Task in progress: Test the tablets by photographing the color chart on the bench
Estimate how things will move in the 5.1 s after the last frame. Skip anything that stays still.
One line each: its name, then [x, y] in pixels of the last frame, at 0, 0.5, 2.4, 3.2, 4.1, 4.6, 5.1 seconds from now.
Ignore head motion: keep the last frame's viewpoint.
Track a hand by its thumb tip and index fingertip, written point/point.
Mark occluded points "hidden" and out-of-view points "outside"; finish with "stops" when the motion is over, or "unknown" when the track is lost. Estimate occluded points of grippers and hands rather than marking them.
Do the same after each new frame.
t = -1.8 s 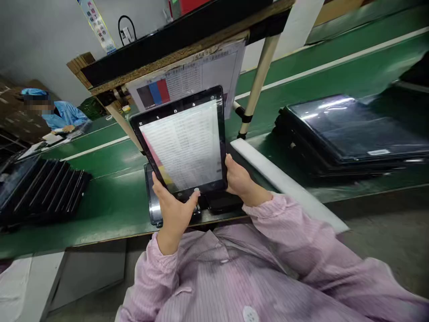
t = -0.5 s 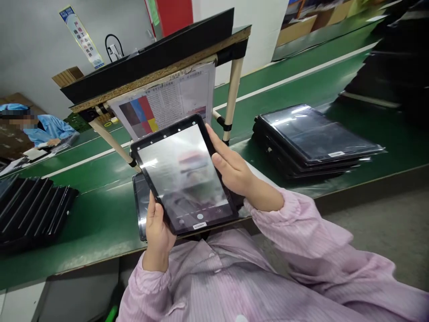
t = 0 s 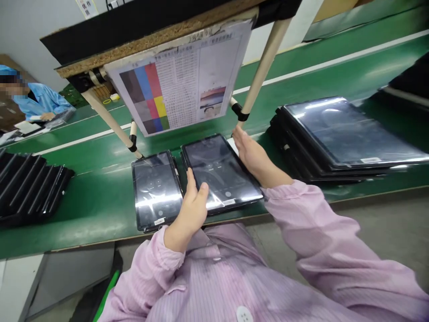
black tablet in plastic film: [220, 173] [219, 172] [185, 174] [157, 183] [401, 89] [365, 113] [371, 104]
left hand: [203, 183]/[190, 169] [147, 197]/[150, 186] [180, 208]/[165, 181] [136, 199]/[134, 186] [374, 102]/[346, 90] [359, 126]/[320, 115] [227, 180]/[233, 166]
right hand: [245, 129]/[231, 124] [224, 166]/[210, 160] [197, 171]/[198, 150] [170, 175]/[180, 163] outside outside [286, 155]/[275, 143]

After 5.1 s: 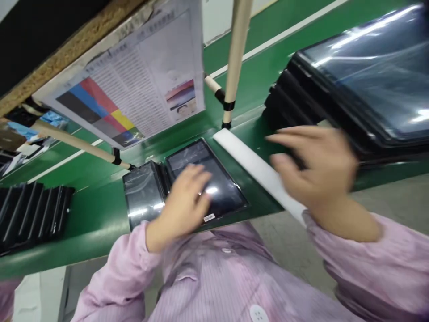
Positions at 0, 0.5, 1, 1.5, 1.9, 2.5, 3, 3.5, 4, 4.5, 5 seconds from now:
long white foam strip: [271, 181] [271, 181] [271, 181] [271, 181] [271, 181] [235, 179] [199, 177] [205, 175] [207, 174] [207, 174] [204, 176]
left hand: [204, 195]/[211, 175] [155, 166]/[155, 162] [150, 184]/[147, 173] [141, 246]/[148, 235] [128, 204]/[128, 195] [146, 238]/[151, 226] [125, 220]/[124, 206] [142, 241]/[145, 229] [146, 242]/[148, 226] [141, 244]/[145, 232] [145, 244]/[148, 232]
right hand: [271, 155]/[260, 138] [201, 155]/[205, 143] [202, 152]/[207, 144] [223, 208]/[216, 203] [215, 161]/[219, 147] unknown

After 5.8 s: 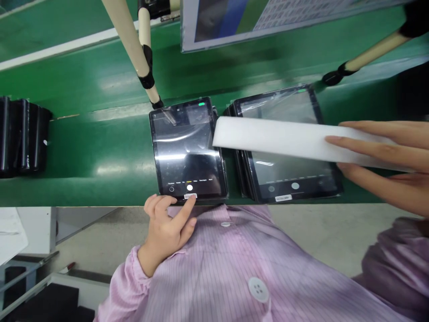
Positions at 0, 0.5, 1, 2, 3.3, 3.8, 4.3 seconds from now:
long white foam strip: hidden hidden hidden [326, 143] outside outside [404, 131]
left hand: [191, 215]/[194, 198] [208, 211]/[209, 193] [193, 216]/[196, 200] [185, 214]/[188, 195] [295, 213]/[303, 198] [301, 219]/[311, 203] [219, 211]/[225, 197]

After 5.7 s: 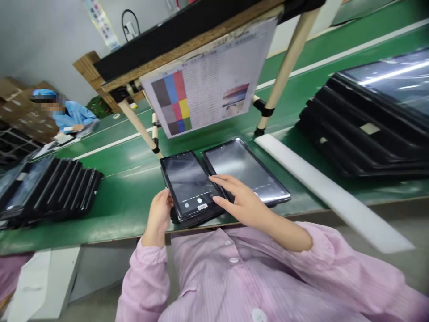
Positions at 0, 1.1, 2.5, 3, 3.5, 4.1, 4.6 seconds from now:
black tablet in plastic film: [189, 185] [195, 148] [205, 174] [187, 191] [191, 186] [185, 187] [185, 187]
left hand: [173, 188]/[173, 190] [219, 202]/[162, 178] [175, 196]/[165, 181] [169, 198]/[162, 188] [173, 188]/[166, 181] [224, 205]/[215, 187] [235, 192]/[216, 175]
right hand: [214, 196]/[207, 180] [253, 153]/[213, 159] [252, 150]/[240, 101] [242, 146]/[228, 139] [291, 145]/[268, 147] [268, 159]/[257, 156] [266, 151]/[261, 147]

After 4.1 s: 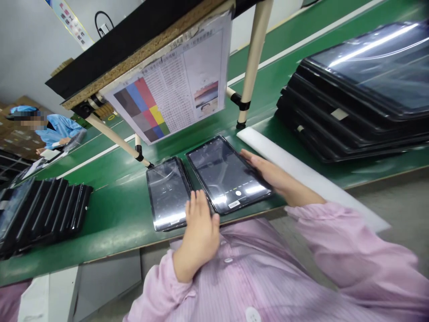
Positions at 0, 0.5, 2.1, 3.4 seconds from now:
black tablet in plastic film: [228, 174] [230, 176] [177, 165] [221, 176]
left hand: [208, 210]/[199, 191] [215, 196]/[199, 179] [160, 213]/[147, 191] [168, 199]/[169, 187]
right hand: [248, 156]/[238, 153] [241, 150]/[240, 144] [228, 154]/[194, 160] [216, 175]/[211, 176]

